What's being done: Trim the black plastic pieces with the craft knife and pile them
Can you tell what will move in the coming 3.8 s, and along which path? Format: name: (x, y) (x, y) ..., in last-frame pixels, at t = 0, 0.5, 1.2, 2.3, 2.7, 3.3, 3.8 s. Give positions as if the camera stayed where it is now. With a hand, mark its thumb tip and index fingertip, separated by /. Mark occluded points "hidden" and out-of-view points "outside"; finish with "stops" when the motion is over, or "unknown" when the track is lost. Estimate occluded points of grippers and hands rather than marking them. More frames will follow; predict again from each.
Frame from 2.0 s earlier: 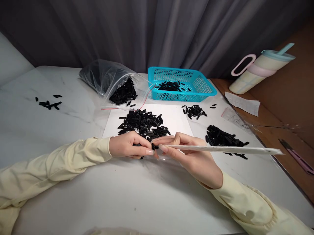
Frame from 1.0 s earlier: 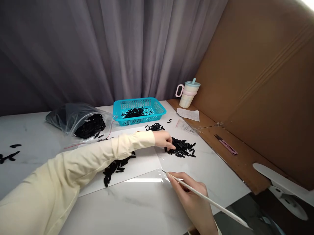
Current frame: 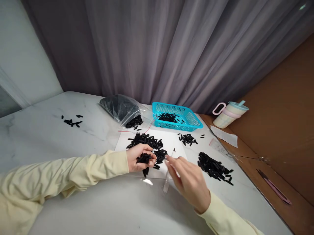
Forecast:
white-handled craft knife: (168, 175) (172, 181) stops
small black plastic piece: hidden hidden (147, 165) (153, 162) (150, 164) stops
handful of black plastic pieces: (144, 158) (150, 155) (144, 150) (140, 156) hidden hidden hidden
left hand: (153, 149)/(153, 153) (155, 148)/(157, 149) (152, 140)/(146, 143) (153, 156)/(144, 166) (154, 158)/(145, 169) unknown
right hand: (169, 165)/(166, 158) (147, 168)/(150, 165) (150, 170)/(147, 166) (154, 161)/(153, 168) (154, 167)/(152, 166) stops

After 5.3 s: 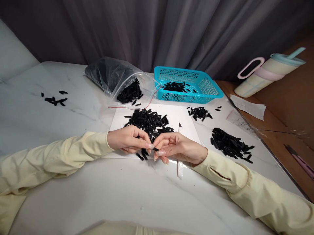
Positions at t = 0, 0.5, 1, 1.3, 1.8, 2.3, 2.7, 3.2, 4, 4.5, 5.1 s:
small black plastic piece: (155, 149) (153, 147) (153, 149) (153, 149) (236, 141) hidden hidden hidden hidden hidden hidden
small black plastic piece: hidden hidden hidden hidden hidden hidden hidden (146, 139) (148, 147) (152, 140) (152, 142)
left hand: (154, 147)/(148, 151) (155, 142)/(148, 151) (155, 143)/(147, 151) (157, 142)/(147, 152) (155, 134)/(150, 146) (152, 124)/(154, 137) (154, 124)/(155, 136) (154, 122)/(150, 139) (157, 140)/(145, 150) (158, 147)/(139, 150) (156, 137)/(139, 148)
right hand: (160, 154)/(154, 147) (160, 153)/(155, 147) (159, 152)/(155, 148) (158, 151)/(153, 148) (239, 142)/(238, 143) (154, 147)/(156, 143) (144, 145)/(148, 147) (148, 138)/(153, 153) (148, 149)/(152, 149) (154, 143)/(156, 139) (156, 142)/(159, 143)

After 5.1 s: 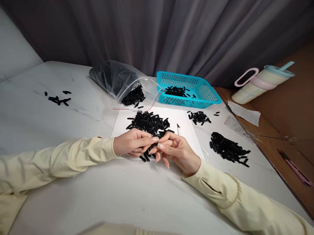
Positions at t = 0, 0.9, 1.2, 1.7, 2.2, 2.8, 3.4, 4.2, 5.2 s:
left hand: (160, 139)/(143, 150) (155, 137)/(140, 147) (156, 137)/(141, 147) (156, 136)/(142, 148) (156, 133)/(142, 148) stops
right hand: (159, 144)/(162, 146) (159, 142)/(159, 150) (159, 143)/(160, 148) (159, 141)/(161, 149) (159, 140)/(160, 148) (160, 138)/(159, 147) (158, 142)/(157, 148) (159, 138)/(158, 150) (160, 139)/(158, 150)

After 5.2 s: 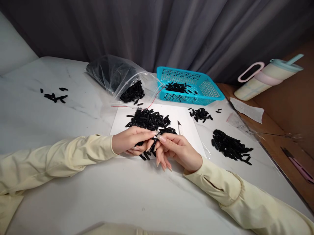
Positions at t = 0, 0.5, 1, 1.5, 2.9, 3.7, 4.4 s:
white-handled craft knife: (180, 130) (180, 130) (180, 130) (180, 130) (207, 123) (232, 131) (221, 143)
small black plastic piece: (156, 136) (157, 135) (156, 134) (156, 138) (156, 152) (156, 149) (154, 142)
left hand: (157, 131)/(145, 148) (160, 139)/(147, 150) (154, 129)/(151, 145) (158, 141)/(150, 150) (157, 158)/(159, 157) (157, 152)/(160, 153) (156, 144)/(154, 150)
right hand: (160, 137)/(159, 149) (159, 136)/(159, 148) (160, 134)/(161, 147) (159, 137)/(160, 152) (199, 118)/(202, 123) (184, 140)/(185, 144) (164, 146)/(179, 154)

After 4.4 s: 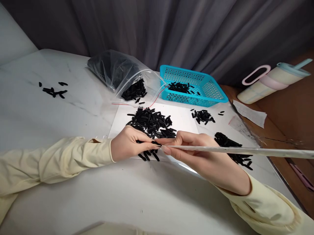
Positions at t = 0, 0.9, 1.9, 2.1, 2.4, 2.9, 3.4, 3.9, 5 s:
white-handled craft knife: (231, 150) (226, 160) (228, 131) (225, 128) (204, 124) (202, 128) (224, 138) (212, 130) (246, 56)
small black plastic piece: (156, 144) (154, 143) (155, 143) (157, 143) (159, 146) (158, 145) (158, 144) (157, 141) (206, 82)
left hand: (157, 145)/(154, 151) (157, 145)/(151, 152) (159, 146)/(152, 153) (160, 145)/(150, 153) (160, 140)/(152, 156) (158, 136)/(150, 157) (155, 131)/(148, 153) (157, 130)/(147, 153) (159, 123)/(153, 148)
right hand: (166, 149)/(182, 158) (162, 145)/(172, 156) (167, 144)/(179, 151) (169, 144)/(178, 149) (168, 142)/(168, 144) (165, 140)/(170, 144) (164, 146)/(179, 154) (164, 139)/(174, 145) (199, 79)/(207, 83)

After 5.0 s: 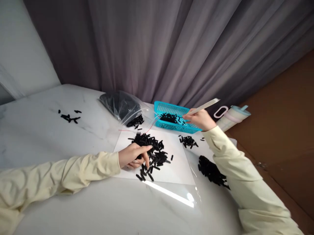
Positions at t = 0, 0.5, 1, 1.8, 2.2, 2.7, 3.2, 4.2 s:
white-handled craft knife: (202, 108) (177, 171) (175, 165) (179, 168) stops
handful of black plastic pieces: (139, 157) (137, 150) (136, 150) (147, 158) hidden hidden hidden hidden
pile of black plastic pieces: (152, 151) (152, 151) (152, 151) (152, 151) (152, 150) (145, 144) (144, 143) (143, 143)
left hand: (153, 145)/(148, 166) (150, 135)/(148, 155) (148, 135)/(149, 154) (158, 147)/(154, 159) (163, 162)/(163, 154) (180, 170)/(171, 155) (167, 156)/(167, 157) (170, 158)/(174, 153)
right hand: (180, 115)/(185, 119) (168, 158)/(158, 155) (173, 147)/(168, 145) (162, 149)/(162, 157) (177, 135)/(177, 142) (176, 132)/(176, 141) (176, 132)/(175, 140) (175, 131)/(173, 139)

